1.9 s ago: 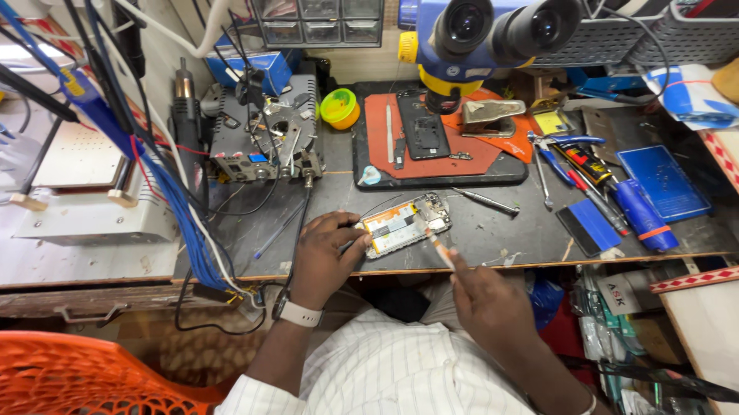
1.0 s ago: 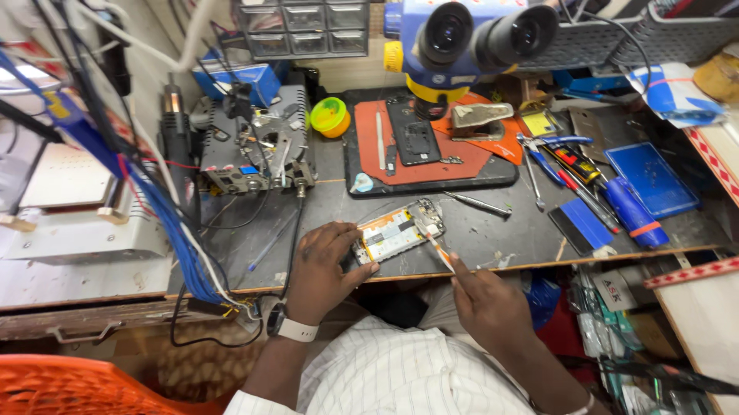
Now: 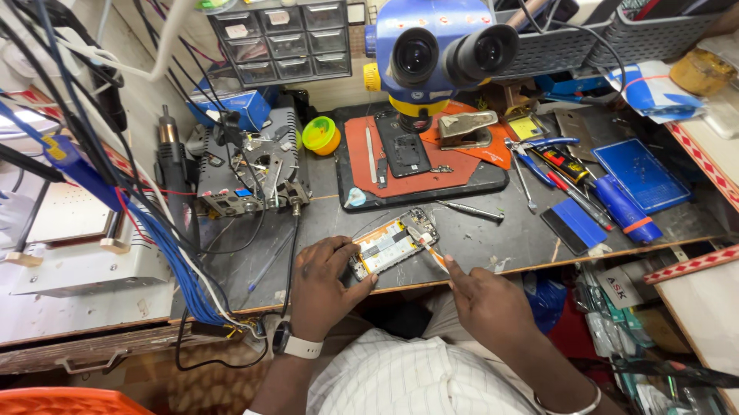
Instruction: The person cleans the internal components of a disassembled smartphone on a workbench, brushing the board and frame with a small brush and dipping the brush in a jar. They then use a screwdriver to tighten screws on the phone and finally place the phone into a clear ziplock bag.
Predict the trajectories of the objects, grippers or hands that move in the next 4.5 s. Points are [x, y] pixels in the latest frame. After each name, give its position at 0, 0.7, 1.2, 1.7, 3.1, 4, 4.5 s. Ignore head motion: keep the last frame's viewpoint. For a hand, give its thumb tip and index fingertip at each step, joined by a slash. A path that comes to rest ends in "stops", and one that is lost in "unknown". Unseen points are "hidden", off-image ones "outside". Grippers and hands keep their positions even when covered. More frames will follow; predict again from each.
orange and white toothbrush: [434, 254] [439, 265] [444, 246] [443, 256] [435, 264] [440, 258] [660, 199]
left hand: [374, 278]/[356, 249] [371, 279]/[354, 250] [370, 280]/[354, 250] [371, 280]/[354, 251] [371, 279]/[353, 252] [373, 280]/[355, 251] [360, 285]/[344, 256]
right hand: [452, 288]/[443, 258] [463, 306]/[455, 274] [462, 282]/[457, 253] [463, 284]/[455, 254] [455, 302]/[448, 266] [458, 298]/[453, 263] [652, 246]/[651, 255]

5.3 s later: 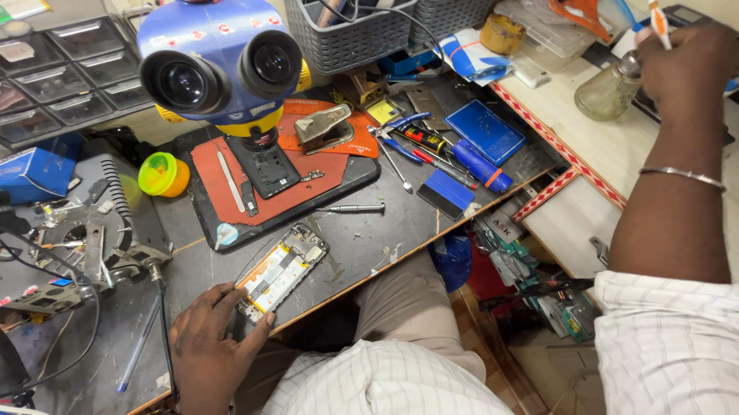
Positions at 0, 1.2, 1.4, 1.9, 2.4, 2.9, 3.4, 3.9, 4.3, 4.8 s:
orange and white toothbrush: [659, 23] [719, 38] [614, 90] [639, 81] [641, 80] [638, 85] [653, 74] [653, 74] [652, 78] [645, 85]
right hand: [641, 31]/[650, 53] [697, 67]/[722, 34] [615, 112]/[617, 102] [643, 105]/[650, 89] [643, 106]/[650, 94] [643, 110]/[647, 104] [649, 107]/[655, 101] [647, 110]/[654, 95] [648, 110]/[653, 102] [650, 108]/[650, 97]

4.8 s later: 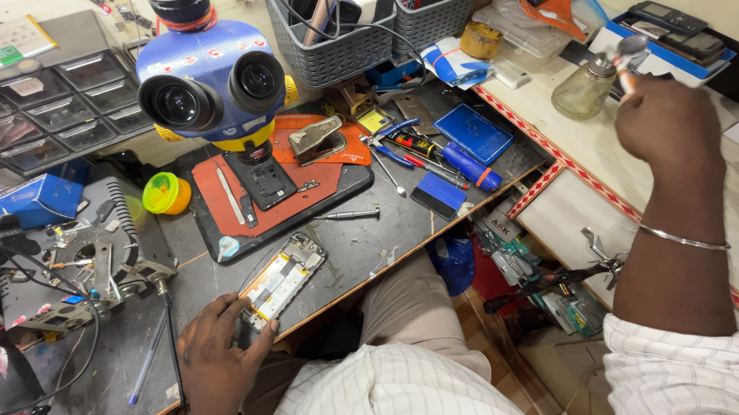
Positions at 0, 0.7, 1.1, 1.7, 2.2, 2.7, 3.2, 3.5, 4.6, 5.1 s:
orange and white toothbrush: [625, 78] [627, 77] [422, 202] [343, 256] [333, 248] [322, 244] [317, 241] [316, 241] hidden [304, 305]
right hand: [632, 101]/[631, 89] [645, 97]/[647, 87] [449, 226]/[456, 234] [375, 287]/[353, 256] [366, 279]/[341, 245] [352, 272]/[325, 242] [347, 271]/[323, 241] [348, 271]/[324, 242] outside [316, 339]/[308, 316]

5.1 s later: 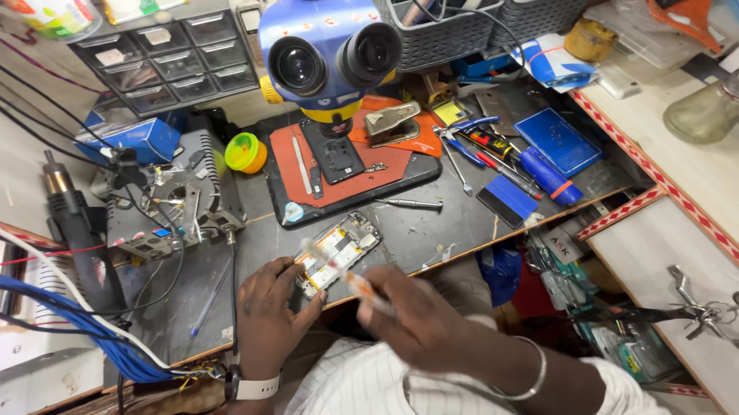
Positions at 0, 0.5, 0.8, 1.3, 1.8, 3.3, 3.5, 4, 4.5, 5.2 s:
orange and white toothbrush: [356, 282] [392, 244] [387, 253] [384, 256] [364, 229] [371, 231] [388, 251] stops
left hand: [321, 295]/[298, 267] [321, 292]/[300, 265] [323, 292]/[300, 266] [330, 289]/[303, 263] [339, 277]/[312, 256] [337, 275]/[315, 248] [338, 274]/[316, 247] [341, 277]/[317, 248] stops
right hand: [362, 317]/[357, 294] [397, 259]/[395, 236] [409, 275]/[395, 263] [408, 287]/[397, 268] [386, 258]/[377, 241] [393, 256]/[387, 242] [407, 276]/[399, 257] [409, 280]/[400, 260] [410, 280]/[402, 261] [412, 286]/[406, 264]

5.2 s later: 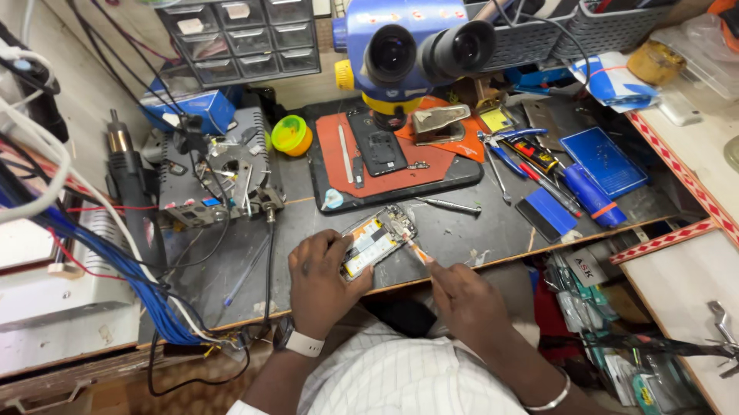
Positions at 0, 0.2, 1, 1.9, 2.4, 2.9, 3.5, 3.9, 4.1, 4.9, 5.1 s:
orange and white toothbrush: [417, 251] [420, 263] [420, 262] [429, 239] [425, 249] [424, 235] [422, 236] [433, 251] [425, 239] [433, 249] [429, 237]
right hand: [436, 287]/[432, 265] [439, 297]/[432, 271] [439, 294]/[436, 272] [443, 273]/[440, 254] [441, 278]/[438, 258] [439, 269]/[435, 247] [437, 264]/[432, 245] [451, 280]/[445, 255] [443, 269]/[439, 249] [450, 274]/[447, 257] [444, 266]/[441, 248]

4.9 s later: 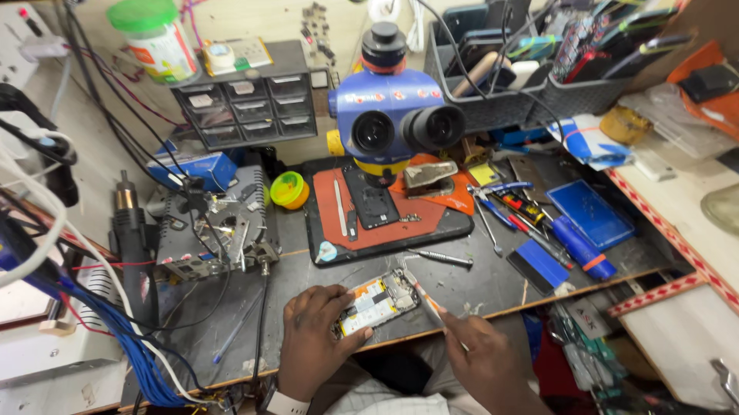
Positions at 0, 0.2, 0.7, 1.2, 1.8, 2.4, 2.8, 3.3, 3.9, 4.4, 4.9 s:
orange and white toothbrush: [428, 301] [424, 288] [426, 290] [429, 295] [422, 290] [412, 284] [408, 286] stops
right hand: [446, 327]/[443, 309] [441, 318]/[437, 299] [440, 320]/[435, 300] [445, 323]/[439, 304] [435, 316]/[430, 294] [430, 319]/[425, 299] [424, 321]/[418, 297] [423, 322]/[417, 302] [421, 319]/[413, 296] stops

